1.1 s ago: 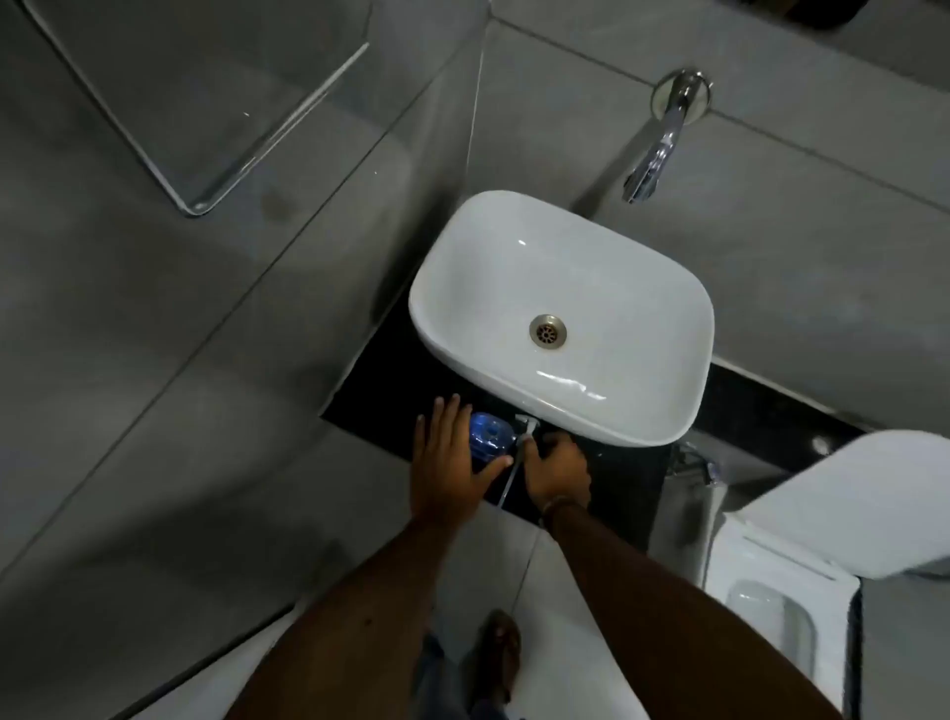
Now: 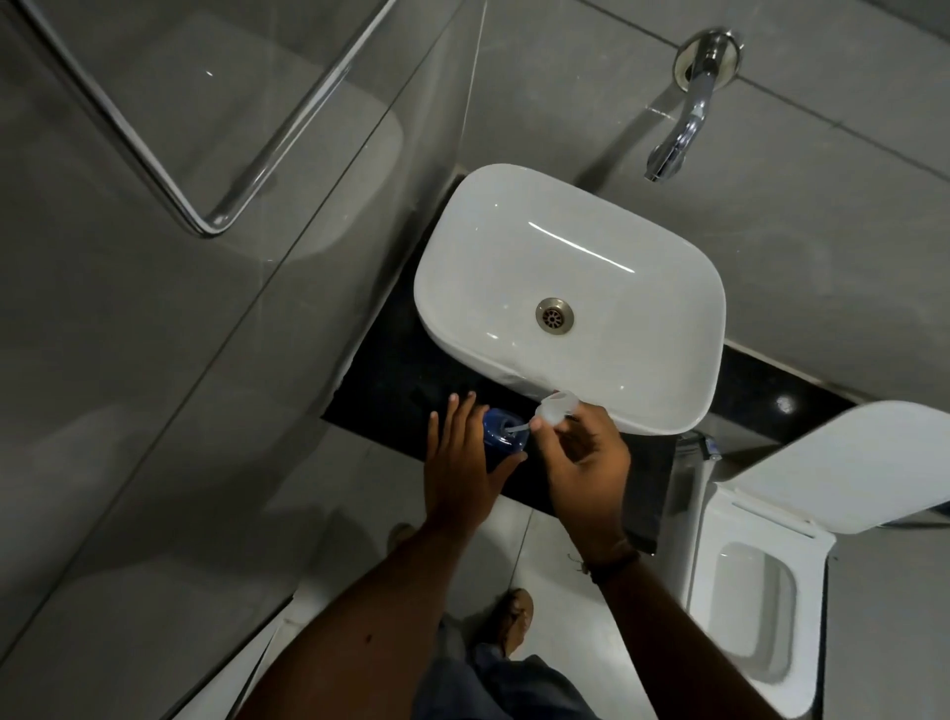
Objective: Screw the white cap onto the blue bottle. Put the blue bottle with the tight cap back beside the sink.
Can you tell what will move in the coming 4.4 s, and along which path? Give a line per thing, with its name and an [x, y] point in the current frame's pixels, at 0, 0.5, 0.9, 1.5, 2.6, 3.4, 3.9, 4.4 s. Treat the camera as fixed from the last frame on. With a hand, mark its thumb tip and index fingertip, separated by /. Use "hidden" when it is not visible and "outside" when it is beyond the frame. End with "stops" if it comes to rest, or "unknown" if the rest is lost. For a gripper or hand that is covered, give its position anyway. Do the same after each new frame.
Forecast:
blue bottle: [503, 435] [498, 435] [501, 433] [499, 435] [500, 434] [497, 436] [436, 402] [390, 379]
white pump cap: [555, 408] [512, 425] [516, 428] [514, 429] [514, 429] [512, 427] [447, 390] [394, 369]
left hand: [524, 450]/[481, 407] [512, 443]/[480, 411] [504, 443]/[477, 411] [521, 447]/[482, 409] [514, 442]/[479, 411] [522, 456]/[484, 414] [458, 416]/[419, 376] [410, 396]/[371, 357]
right hand: [539, 420]/[548, 408] [496, 439]/[513, 433] [497, 458]/[532, 447] [504, 438]/[506, 418] [502, 455]/[512, 409] [530, 449]/[524, 429] [467, 408]/[464, 390] [419, 390]/[419, 375]

